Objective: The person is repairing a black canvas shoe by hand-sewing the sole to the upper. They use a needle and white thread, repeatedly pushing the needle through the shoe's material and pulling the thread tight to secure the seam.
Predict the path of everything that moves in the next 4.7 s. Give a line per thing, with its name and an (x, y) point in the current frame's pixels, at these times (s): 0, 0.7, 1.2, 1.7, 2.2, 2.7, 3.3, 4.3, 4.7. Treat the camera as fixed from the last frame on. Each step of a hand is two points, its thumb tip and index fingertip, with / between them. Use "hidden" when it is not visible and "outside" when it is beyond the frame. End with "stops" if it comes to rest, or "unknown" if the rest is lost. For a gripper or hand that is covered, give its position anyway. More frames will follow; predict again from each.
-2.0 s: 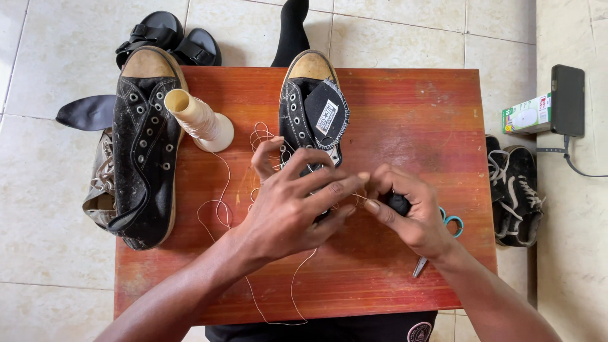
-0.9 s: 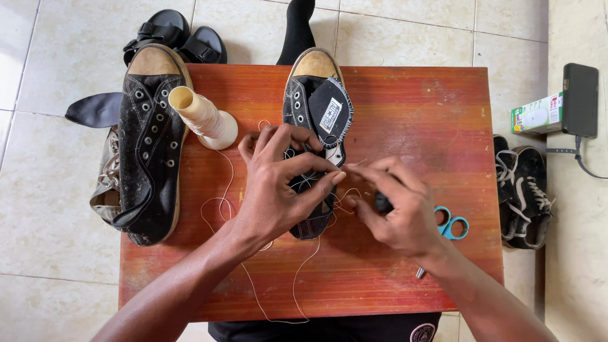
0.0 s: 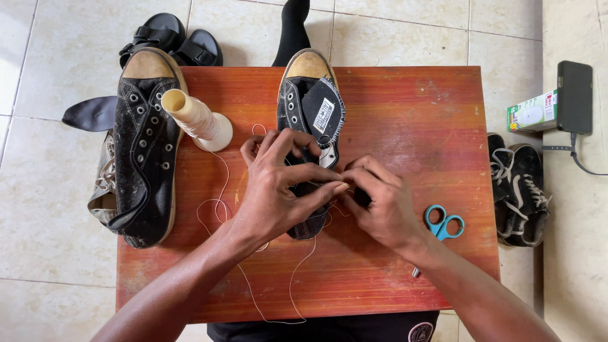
black-handled stitching awl: (361, 196) (456, 143) (372, 176) (425, 151) (380, 171) (385, 176) (387, 180) (382, 195) (378, 194)
white thread: (342, 187) (374, 145) (340, 159) (365, 143) (354, 153) (393, 131) (402, 131) (394, 137) (393, 135)
left hand: (345, 186)/(339, 181) (291, 143)/(304, 126) (305, 174)/(316, 155) (300, 167)/(311, 139) (307, 170)/(322, 152) (315, 159)/(314, 147) (310, 164)/(318, 152) (306, 189)/(306, 185) (296, 179)/(307, 175)
right hand: (334, 185)/(339, 180) (450, 124)/(452, 129) (346, 165)/(352, 160) (412, 138)/(418, 142) (363, 166)/(359, 155) (351, 158)/(360, 152) (350, 171)/(355, 173) (360, 191)/(360, 185) (367, 194)/(374, 190)

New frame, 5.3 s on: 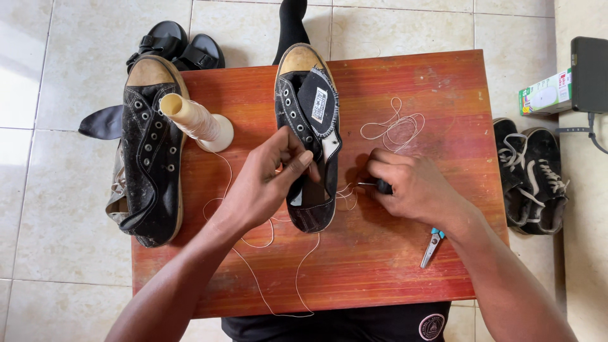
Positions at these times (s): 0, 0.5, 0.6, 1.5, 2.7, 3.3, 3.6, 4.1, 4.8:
black canvas sneaker with white tongue label: (309, 140) (307, 141) (306, 142) (313, 129) (316, 129) (315, 128) (318, 130) (318, 130) (311, 130)
black-handled stitching awl: (382, 186) (381, 186) (381, 186) (388, 183) (395, 181) (390, 182) (391, 184) (392, 183) (396, 183)
white thread: (392, 127) (343, 198) (342, 198) (336, 173) (354, 177) (352, 179) (345, 181) (341, 179) (355, 181)
left hand: (311, 154)/(310, 164) (305, 201)/(293, 198) (303, 201)/(292, 202) (314, 163)/(318, 174) (334, 179)/(305, 186) (322, 177)/(299, 184) (309, 178)/(289, 180) (290, 159)/(293, 132) (335, 186)/(322, 187)
right hand: (366, 190)/(378, 180) (370, 191)/(381, 183) (369, 191)/(381, 182) (367, 190)/(375, 180) (382, 191)/(393, 182) (378, 187)/(387, 178) (383, 189)/(387, 182) (381, 189)/(391, 180) (377, 187)/(389, 184)

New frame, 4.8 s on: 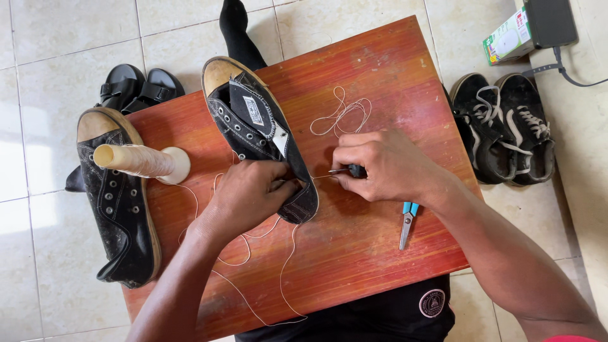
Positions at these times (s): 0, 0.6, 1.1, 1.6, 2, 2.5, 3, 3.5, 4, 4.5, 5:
black canvas sneaker with white tongue label: (260, 139) (262, 144) (261, 144) (261, 143) (265, 140) (258, 152) (256, 152) (256, 152) (259, 149) (259, 145) (259, 143)
black-handled stitching awl: (354, 171) (361, 171) (359, 153) (355, 162) (361, 152) (342, 184) (336, 192) (335, 193) (334, 194) (326, 196) (320, 194)
white thread: (320, 177) (319, 187) (320, 182) (319, 186) (321, 172) (342, 131) stops
left hand: (295, 188)/(284, 191) (290, 193)/(270, 201) (289, 193)/(261, 202) (290, 194)/(260, 202) (290, 167)/(282, 189) (286, 193)/(286, 202) (279, 197)/(266, 209) (280, 197)/(268, 209) (283, 195)/(276, 207) (305, 223)/(283, 225) (307, 218)/(294, 222)
right hand: (337, 179)/(348, 173) (333, 187)/(352, 184) (333, 162)/(338, 167) (336, 172)/(350, 177) (332, 151)/(338, 149) (329, 191)/(318, 183) (327, 197)/(319, 191) (326, 198)/(320, 192) (323, 196)/(319, 192) (318, 196)/(318, 191) (310, 195)/(315, 192)

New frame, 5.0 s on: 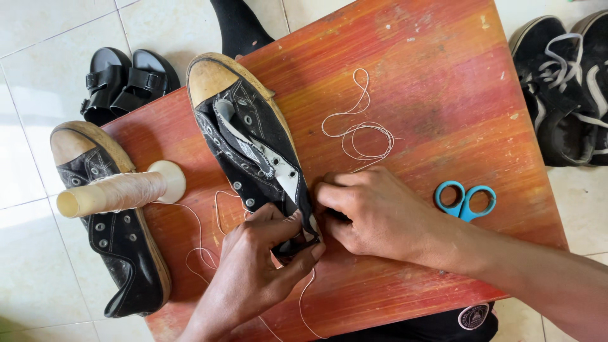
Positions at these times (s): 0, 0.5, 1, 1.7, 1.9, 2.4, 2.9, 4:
black canvas sneaker with white tongue label: (255, 157) (255, 158) (248, 176) (247, 173) (265, 160) (258, 170) (252, 169) (257, 165)
black-handled stitching awl: (334, 215) (325, 214) (333, 215) (343, 210) (341, 213) (343, 214) (349, 205) (342, 206)
white thread: (360, 132) (361, 131) (285, 227) (347, 135) (359, 126) (351, 132) (351, 129) (352, 126)
left hand: (319, 248)/(305, 250) (318, 246)/(298, 251) (260, 241)/(264, 217) (290, 228)/(292, 218) (296, 216)/(298, 209) (280, 229)/(285, 218) (278, 225)/(283, 211) (282, 222)/(297, 220)
right hand: (322, 215)/(328, 212) (315, 216)/(331, 208) (324, 220)/(330, 214) (329, 215)/(332, 212) (325, 217)/(327, 214) (330, 212)/(331, 215) (339, 204)/(337, 206) (334, 200)/(342, 206)

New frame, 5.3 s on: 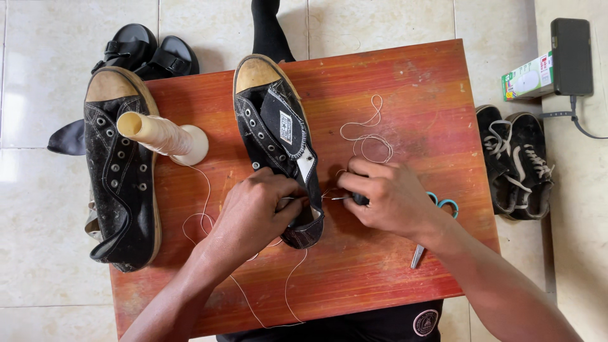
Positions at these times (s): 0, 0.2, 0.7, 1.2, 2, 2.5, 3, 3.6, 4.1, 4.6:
black-handled stitching awl: (358, 199) (361, 199) (367, 190) (375, 183) (364, 197) (373, 198) (381, 196) (381, 194) (382, 191) (378, 190)
white thread: (328, 195) (328, 188) (330, 195) (334, 190) (330, 197) (333, 195) (340, 208) (333, 197) (317, 187) (313, 180)
left hand: (303, 203)/(302, 201) (304, 204)/(299, 202) (305, 207)/(297, 202) (307, 202)/(280, 214) (306, 198)/(291, 196) (321, 208)/(333, 177) (328, 212)/(322, 221) (325, 190)/(311, 186) (271, 205)/(262, 144) (293, 175)/(291, 185)
right hand: (342, 195)/(346, 188) (334, 200)/(344, 197) (334, 198)/(337, 201) (343, 195)/(342, 185) (336, 201)/(351, 203) (339, 204)/(347, 216) (353, 195)/(355, 206) (350, 188)/(363, 209) (349, 186)/(361, 205) (344, 190)/(352, 201)

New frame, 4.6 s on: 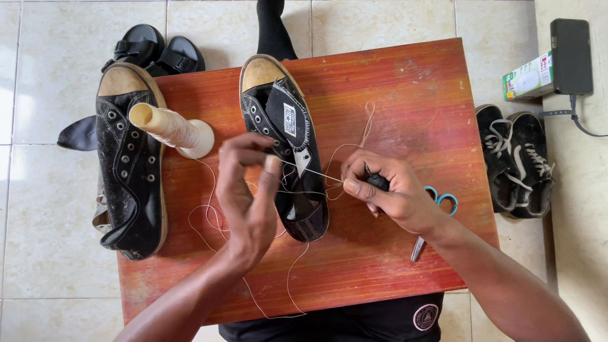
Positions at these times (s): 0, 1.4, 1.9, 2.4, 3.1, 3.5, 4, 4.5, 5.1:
black-handled stitching awl: (376, 183) (389, 183) (423, 169) (457, 162) (401, 168) (369, 201) (381, 170) (368, 189) (425, 142)
white thread: (313, 172) (311, 161) (315, 142) (334, 141) (333, 143) (329, 194) (330, 171) (316, 188) (344, 159)
left hand: (294, 167)/(292, 176) (196, 144)/(199, 148) (193, 142)/(196, 149) (200, 146)/(205, 149) (245, 153)/(244, 153) (326, 203)/(331, 190) (260, 156)/(275, 152) (260, 160)/(282, 164) (291, 180)/(290, 187)
right hand: (344, 182)/(351, 194) (365, 161)/(367, 176) (434, 131)/(421, 161) (513, 124)/(471, 152) (363, 155)/(382, 117) (328, 203)/(326, 175) (345, 156)/(349, 145) (340, 189)/(343, 200) (422, 104)/(421, 106)

